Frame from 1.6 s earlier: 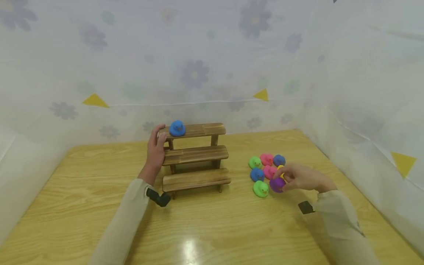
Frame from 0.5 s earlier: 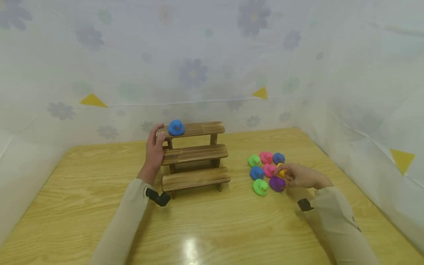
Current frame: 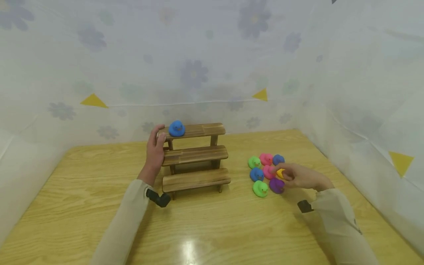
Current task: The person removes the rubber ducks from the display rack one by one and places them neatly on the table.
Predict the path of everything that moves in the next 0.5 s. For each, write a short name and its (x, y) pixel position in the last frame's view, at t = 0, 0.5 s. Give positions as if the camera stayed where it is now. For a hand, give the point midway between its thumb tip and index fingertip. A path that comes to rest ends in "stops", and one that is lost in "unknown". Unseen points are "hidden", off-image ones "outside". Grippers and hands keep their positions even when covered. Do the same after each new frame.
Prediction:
right hand: (279, 180) (264, 167)

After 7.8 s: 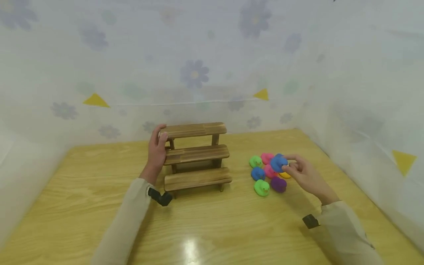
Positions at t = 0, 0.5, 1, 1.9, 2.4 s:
blue rubber duck: (279, 163) (292, 175) (297, 183) (293, 183) (293, 184)
right hand: (284, 164) (294, 174) (298, 182) stops

